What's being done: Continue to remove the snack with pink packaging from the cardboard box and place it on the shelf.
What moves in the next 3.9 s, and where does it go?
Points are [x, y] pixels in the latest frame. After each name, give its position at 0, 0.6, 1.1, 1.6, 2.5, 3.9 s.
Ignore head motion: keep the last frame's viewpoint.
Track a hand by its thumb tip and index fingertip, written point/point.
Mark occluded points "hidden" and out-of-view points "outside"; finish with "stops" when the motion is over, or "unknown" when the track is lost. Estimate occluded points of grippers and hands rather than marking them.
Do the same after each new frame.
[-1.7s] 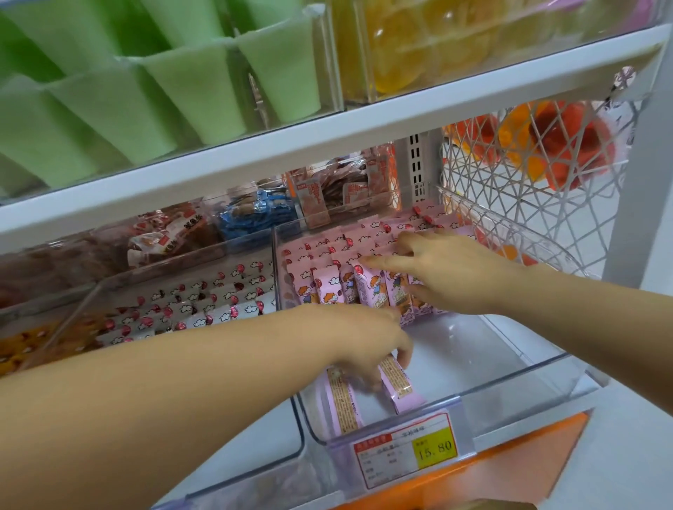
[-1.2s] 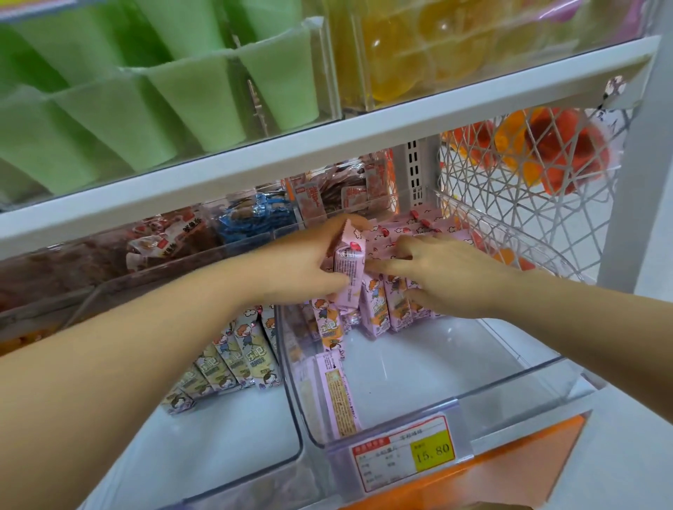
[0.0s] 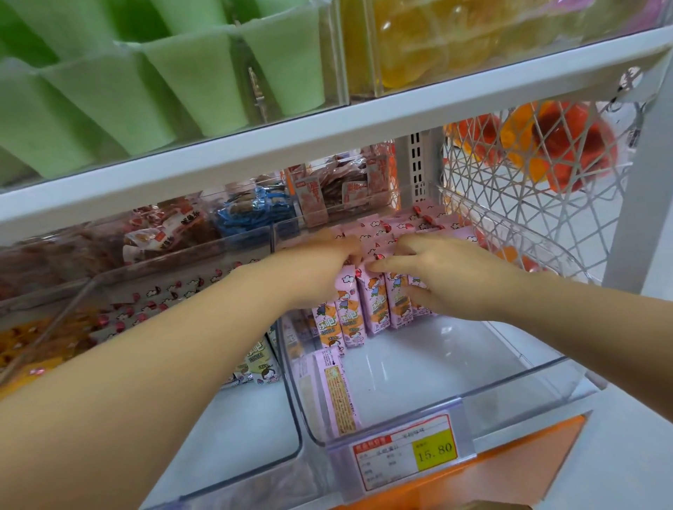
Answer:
pink snack packet: [336, 392] [336, 392] [336, 392] [369, 349] [373, 261] [306, 288]
left hand: [335, 289]/[355, 260] [355, 277]/[348, 251] [354, 268]/[372, 260] [359, 252]/[369, 263] [378, 286]/[368, 251] [317, 270]/[306, 233]
right hand: [394, 274]/[357, 252] [398, 276]/[369, 265] unknown

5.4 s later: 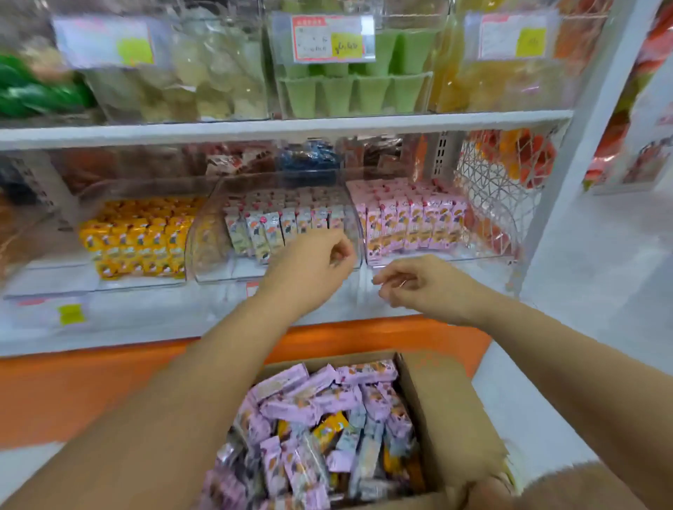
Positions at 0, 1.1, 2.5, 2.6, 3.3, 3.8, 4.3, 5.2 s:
pink snack packet: [289, 411] [289, 411] [343, 420] [333, 427] [403, 240] [415, 236] [411, 230] [400, 224]
pink snack packet: [334, 400] [334, 400] [339, 383] [330, 389] [391, 206] [420, 220] [421, 205] [408, 217]
pink snack packet: [397, 416] [397, 416] [410, 419] [410, 405] [451, 252] [435, 219] [445, 229] [423, 229]
left hand: [353, 256]/[354, 261] [294, 435]/[292, 404] [339, 432]/[335, 400] [332, 441]/[328, 404] [387, 253]/[390, 225] [384, 241]/[400, 228] [390, 234]/[406, 213] [409, 213]/[408, 193]
right hand: [383, 290]/[372, 285] [370, 426]/[365, 394] [416, 430]/[407, 434] [411, 418]/[406, 425] [456, 255]/[449, 243] [444, 219]/[438, 208] [437, 231]/[439, 228] [419, 235]/[417, 218]

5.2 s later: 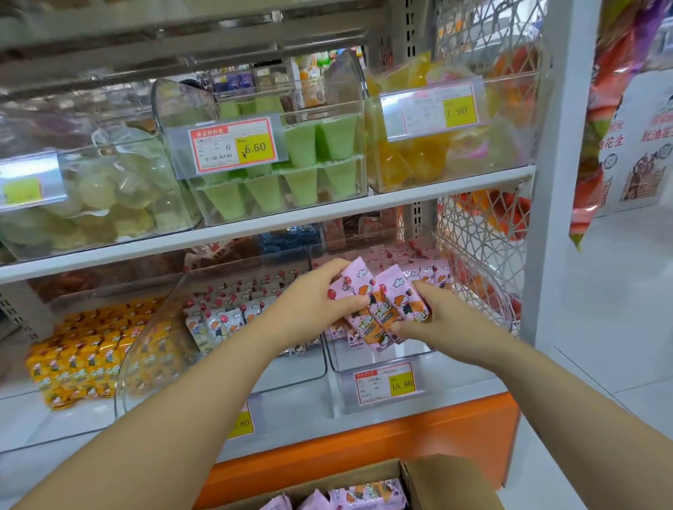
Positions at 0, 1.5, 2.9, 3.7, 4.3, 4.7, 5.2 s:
pink snack packet: [359, 315] [341, 328] stops
pink snack packet: [373, 300] [356, 321] stops
pink snack packet: [405, 298] [375, 318] [373, 323] [380, 324] [371, 314] [375, 314] [382, 307]
left hand: [371, 299]/[367, 273] [355, 295]/[349, 278] [343, 293]/[347, 289] [344, 305]/[347, 304] stops
right hand: [386, 322]/[383, 300] [368, 300]/[379, 296] [377, 322]/[366, 302] [388, 315]/[361, 294] [379, 318]/[353, 301] [382, 319]/[356, 305] [390, 310]/[365, 299]

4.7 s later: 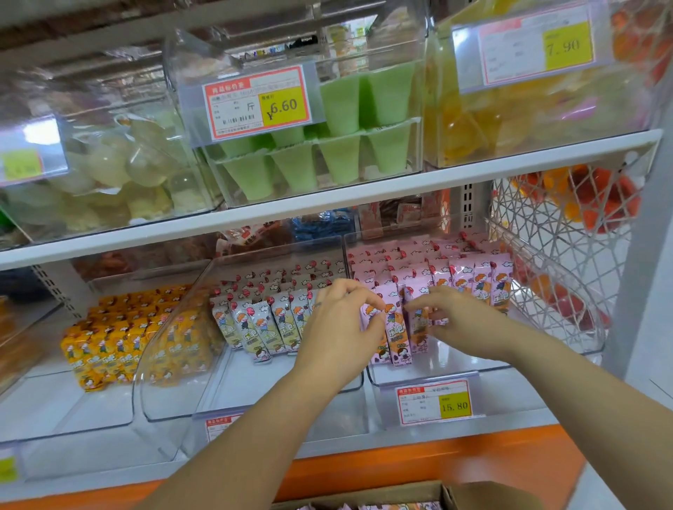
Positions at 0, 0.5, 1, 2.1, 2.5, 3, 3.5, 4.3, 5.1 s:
pink snack packet: [417, 315] [426, 307] [434, 323] [435, 319] [434, 309] stops
left hand: [383, 308]/[388, 306] [384, 307]/[388, 307] [383, 306]/[388, 305] [382, 310]/[386, 305] [348, 463]/[359, 464] outside outside outside outside
right hand: [429, 323]/[398, 306] [438, 313]/[408, 298] [441, 320]/[409, 289] [434, 312]/[411, 278] outside/[417, 498] outside outside outside outside

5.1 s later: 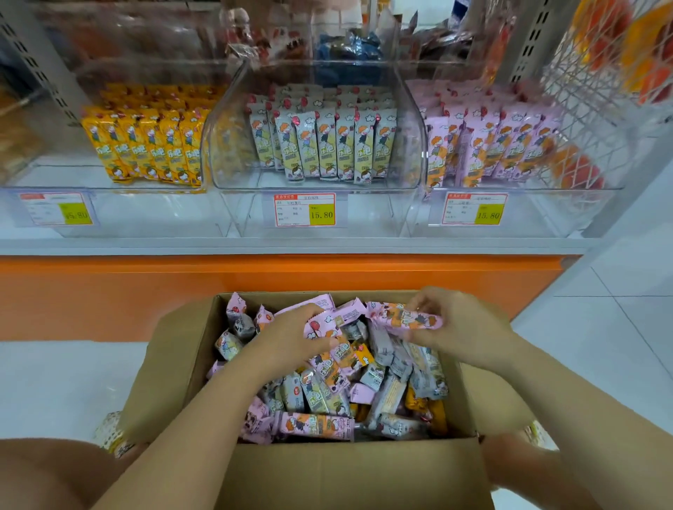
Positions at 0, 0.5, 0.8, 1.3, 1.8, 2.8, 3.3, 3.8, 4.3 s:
pink snack packet: [405, 317] [621, 191] outside [526, 139] [515, 142] [552, 133] [539, 137] stops
pink snack packet: [339, 344] [472, 196] [575, 88] [492, 148] [481, 166] [504, 149] stops
pink snack packet: [324, 365] [497, 217] [615, 91] [491, 148] [482, 160] [507, 139] [499, 136] [497, 138] [499, 142]
left hand: [340, 338]/[324, 301] [461, 201]/[451, 165] [560, 107]/[558, 63] [491, 141]/[479, 106] [479, 162]/[474, 123] [505, 146]/[494, 112] [476, 142]/[482, 105] [452, 142]/[461, 105] [464, 135]/[475, 100]
right hand: [401, 329]/[407, 313] [554, 186]/[590, 127] [604, 110]/[633, 57] [508, 140]/[487, 112] [481, 153]/[473, 128] [522, 146]/[518, 117] [508, 142]/[508, 117] [524, 142]/[524, 116] [525, 127]/[520, 110]

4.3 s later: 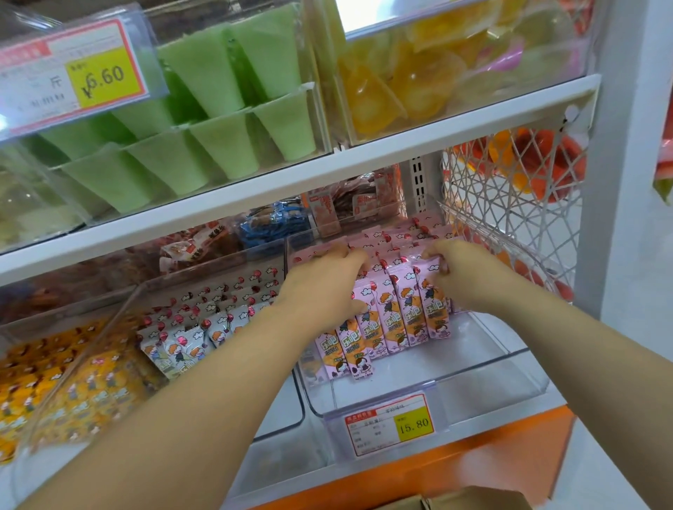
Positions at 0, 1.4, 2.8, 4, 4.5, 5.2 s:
pink snack packet: [434, 299] [440, 301] [447, 310] [446, 292] stops
left hand: [366, 302]/[364, 263] [392, 313]/[405, 263] [402, 319]/[404, 263] outside outside outside
right hand: [429, 272]/[419, 252] [435, 290]/[422, 252] [419, 303]/[419, 248] outside outside outside

